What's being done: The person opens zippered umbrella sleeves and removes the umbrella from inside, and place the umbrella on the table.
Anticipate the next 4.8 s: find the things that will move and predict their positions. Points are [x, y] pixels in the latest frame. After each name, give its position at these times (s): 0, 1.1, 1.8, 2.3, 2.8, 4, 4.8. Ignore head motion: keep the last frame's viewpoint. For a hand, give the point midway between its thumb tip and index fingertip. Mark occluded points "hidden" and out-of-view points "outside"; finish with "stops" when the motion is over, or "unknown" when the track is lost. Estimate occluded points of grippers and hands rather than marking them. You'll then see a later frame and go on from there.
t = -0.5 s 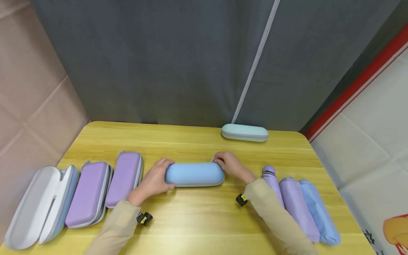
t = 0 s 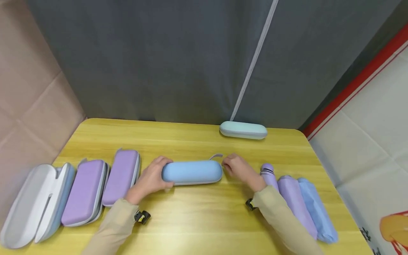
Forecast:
light blue zippered capsule case: [192, 172] [190, 172] [187, 173] [185, 174] [183, 176] [189, 177] [191, 171]
left hand: [172, 174] [172, 181] [177, 187] [180, 182] [181, 151] [173, 164] [170, 174]
right hand: [223, 167] [211, 180] [195, 188] [197, 188] [196, 186] [213, 190] [211, 188]

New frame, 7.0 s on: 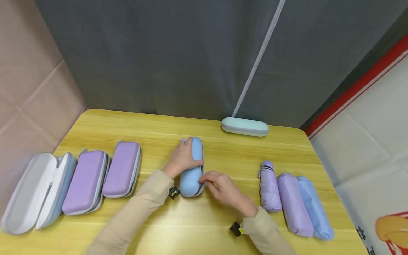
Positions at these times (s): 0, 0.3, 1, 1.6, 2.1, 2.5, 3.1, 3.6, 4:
light blue zippered capsule case: [192, 167] [190, 167] [183, 167] [184, 166] [159, 167] [151, 169] [148, 170] [146, 168] [142, 163]
blue folded umbrella with black pattern: hidden [199, 168] [194, 168] [197, 167] [231, 173] [250, 179] [260, 185] stops
left hand: [197, 149] [189, 147] [179, 156] [181, 156] [155, 154] [148, 157] [145, 160] [143, 156] [181, 138]
right hand: [201, 184] [199, 176] [190, 167] [197, 163] [233, 170] [253, 175] [264, 182] [264, 178] [261, 159]

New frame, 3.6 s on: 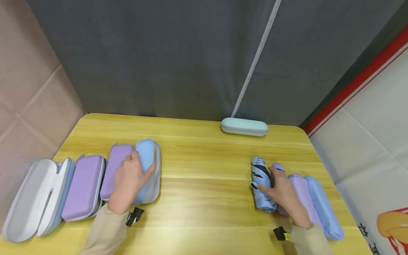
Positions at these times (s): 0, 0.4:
left hand: [143, 159] [181, 140]
right hand: [265, 178] [261, 159]

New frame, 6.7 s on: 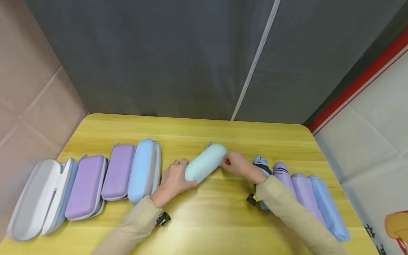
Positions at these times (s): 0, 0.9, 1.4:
mint green zippered capsule case: [205, 164] [201, 169] [201, 171]
left hand: [192, 174] [185, 148] [207, 153]
right hand: [224, 167] [215, 176] [215, 174]

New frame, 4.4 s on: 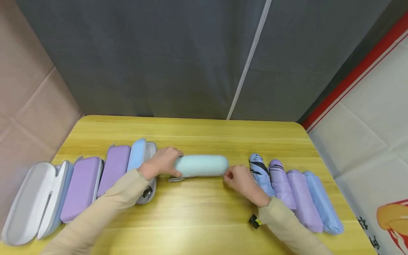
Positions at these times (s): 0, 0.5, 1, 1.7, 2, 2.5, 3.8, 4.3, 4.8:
mint green zippered capsule case: hidden [201, 166] [200, 167] [202, 172] [195, 175] [192, 174] [187, 172] [177, 170] [177, 172]
mint green folded umbrella: hidden hidden hidden hidden hidden hidden [199, 170] [219, 166] [225, 170]

